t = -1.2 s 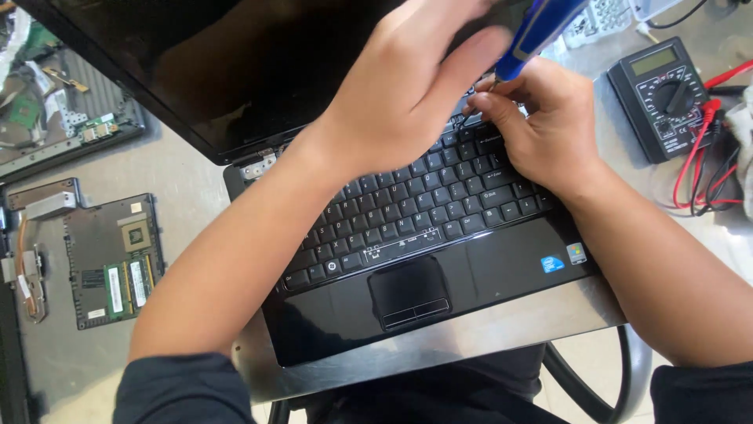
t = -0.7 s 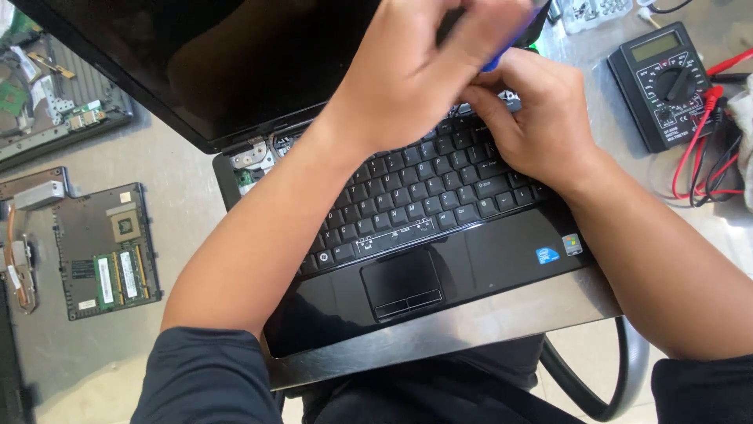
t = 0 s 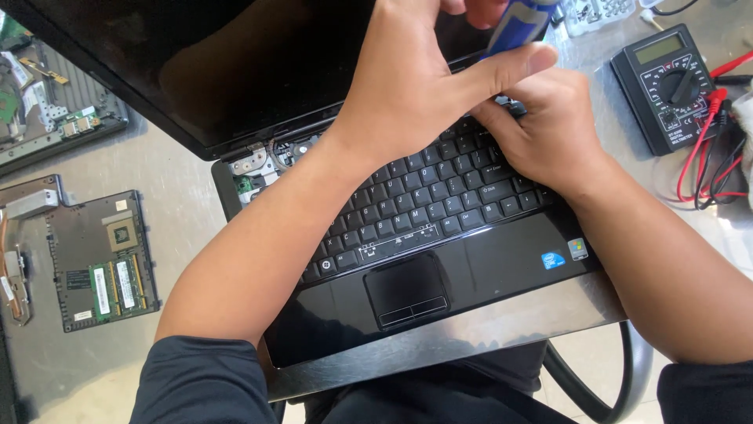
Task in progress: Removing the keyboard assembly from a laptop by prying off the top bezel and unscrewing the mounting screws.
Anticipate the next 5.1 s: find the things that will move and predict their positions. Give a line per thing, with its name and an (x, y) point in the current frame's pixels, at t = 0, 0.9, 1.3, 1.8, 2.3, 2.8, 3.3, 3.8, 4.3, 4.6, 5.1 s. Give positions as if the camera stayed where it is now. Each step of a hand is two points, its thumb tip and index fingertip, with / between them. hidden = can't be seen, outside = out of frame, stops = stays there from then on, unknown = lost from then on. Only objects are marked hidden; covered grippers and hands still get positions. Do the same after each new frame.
blue-handled screwdriver: (511, 35) (505, 31) (519, 24) (512, 16) (518, 13) (513, 32) (603, 1) outside outside outside outside
tiny metal screw: hidden hidden hidden hidden hidden hidden (480, 83) (499, 69) hidden hidden hidden
left hand: (540, 51)/(496, 22) (538, 62)/(498, 15) (528, 44)/outside (529, 43)/(505, 6) (524, 38)/outside (502, 8)/outside (472, 54)/(491, 42) (493, 90)/(482, 84) (633, 40)/(628, 40) outside (628, 30)/(635, 36)
right hand: (472, 93)/(483, 98) (463, 97)/(482, 81) (468, 98)/(480, 85) (464, 96)/(484, 76) (471, 94)/(479, 90) (473, 85)/(477, 91) (539, 38)/(551, 18) (587, 14)/outside outside outside outside

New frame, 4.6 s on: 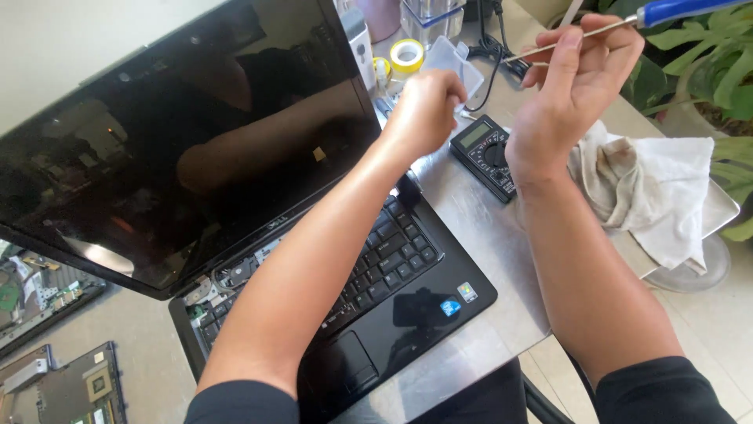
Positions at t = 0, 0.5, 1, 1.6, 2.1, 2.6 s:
blue-handled screwdriver: (624, 22) (549, 49) (500, 67) (496, 59) (532, 40) (533, 40)
left hand: (448, 96)/(462, 99) (448, 127)/(454, 129) (453, 138)/(457, 136) (462, 137)/(459, 132) (427, 103)/(436, 97) (438, 89)/(444, 80)
right hand: (578, 30)/(582, 27) (597, 24)/(618, 12) (478, 92)/(493, 91) (477, 86)/(493, 86) (519, 41)/(526, 39) (518, 44)/(526, 46)

